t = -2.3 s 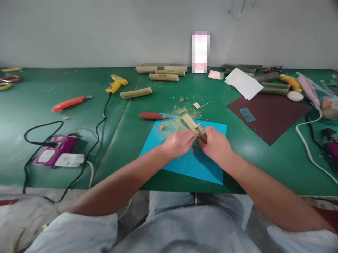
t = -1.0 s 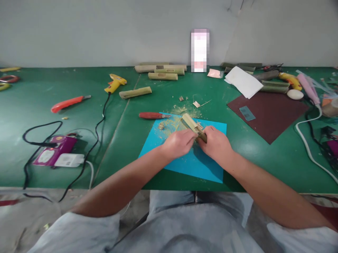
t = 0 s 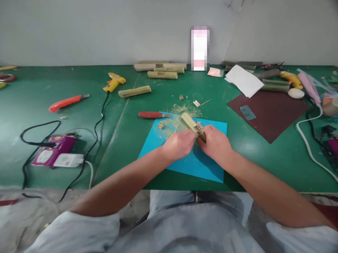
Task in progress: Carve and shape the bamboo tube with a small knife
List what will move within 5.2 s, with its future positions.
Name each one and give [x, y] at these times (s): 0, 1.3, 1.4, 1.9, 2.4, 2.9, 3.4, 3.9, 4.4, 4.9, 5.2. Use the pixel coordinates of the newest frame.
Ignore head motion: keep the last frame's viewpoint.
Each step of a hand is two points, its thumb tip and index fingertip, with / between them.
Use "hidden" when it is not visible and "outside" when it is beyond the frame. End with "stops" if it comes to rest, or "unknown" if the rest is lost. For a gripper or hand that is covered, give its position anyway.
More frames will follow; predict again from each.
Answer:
small thin carving knife: [195, 137] [188, 135] [189, 135] [190, 136] [192, 135] [188, 136] [190, 138] [195, 134] [193, 137] [192, 140] [190, 138]

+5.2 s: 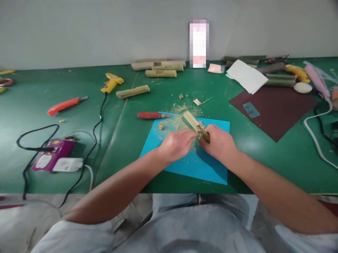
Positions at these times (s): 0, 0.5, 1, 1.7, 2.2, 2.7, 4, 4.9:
bamboo tube with carved notch: [196, 126] [197, 127] [198, 125] [198, 127] [198, 131] [198, 131] [203, 130] [198, 130]
small thin carving knife: [192, 138] [193, 137] [190, 131] [189, 130] [184, 126] [178, 129] [179, 123] [184, 126]
left hand: [194, 136]/[198, 135] [194, 134]/[198, 134] [192, 130]/[197, 130] [192, 129]/[197, 128] [186, 125]/[191, 123] [181, 126]/[188, 123] [184, 122]/[188, 119] [188, 125]/[192, 124]
right hand: [204, 137]/[207, 136] [203, 137]/[206, 135] [204, 137]/[207, 135] [204, 134]/[206, 135] [211, 121]/[213, 117] [188, 117]/[193, 114] [210, 129]/[210, 132] [202, 137]/[206, 135]

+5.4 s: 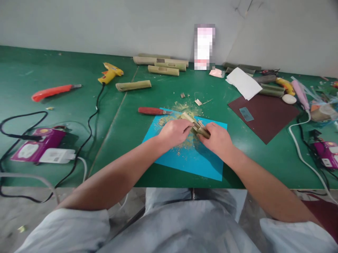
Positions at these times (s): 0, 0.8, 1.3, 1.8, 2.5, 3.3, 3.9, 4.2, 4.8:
bamboo tube with carved notch: [196, 126] [196, 124] [196, 119] [193, 115] [202, 117] [217, 115] [222, 110] stops
small thin carving knife: [188, 128] [188, 129] [189, 127] [189, 129] [196, 132] [200, 131] stops
left hand: [189, 127]/[193, 127] [192, 129]/[196, 128] [195, 127]/[198, 125] [194, 126]/[198, 123] [197, 131]/[204, 129] [197, 138]/[204, 136] [196, 133]/[201, 131] stops
right hand: [200, 135]/[205, 135] [200, 133]/[204, 134] [201, 130]/[202, 127] [201, 130]/[201, 123] [203, 135]/[206, 124] [219, 113]/[222, 102] [221, 111]/[227, 100] stops

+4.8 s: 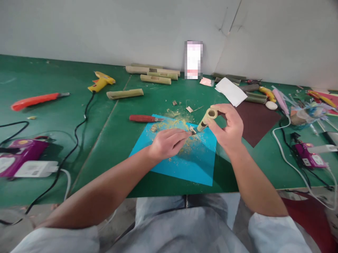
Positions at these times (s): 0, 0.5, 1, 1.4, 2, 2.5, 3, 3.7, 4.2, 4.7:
bamboo tube with carved notch: [207, 119] [208, 120] [204, 125] [198, 128] [197, 125] [192, 124] [195, 125] stops
small thin carving knife: [189, 136] [188, 135] [192, 139] [190, 138] [181, 136] hidden hidden hidden hidden hidden
right hand: [208, 119]/[211, 111] [209, 120]/[213, 110] [206, 124]/[207, 116] [196, 125]/[195, 120] [188, 116]/[189, 109] [183, 113]/[181, 110] [185, 120]/[181, 119] [185, 122]/[181, 121] stops

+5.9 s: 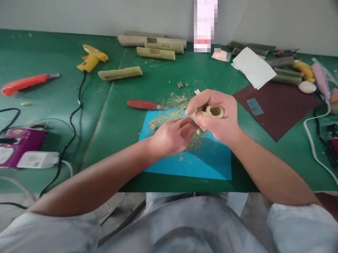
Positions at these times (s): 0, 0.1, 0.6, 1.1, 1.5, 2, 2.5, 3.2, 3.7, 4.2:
left hand: [194, 129]/[198, 131] [195, 131]/[199, 132] [195, 131]/[200, 132] [195, 131]/[200, 131] [194, 132]/[199, 133] [196, 134]/[201, 133] [196, 135]/[200, 136] [194, 138]/[203, 134] [198, 134]/[202, 133] [196, 134]/[201, 134]

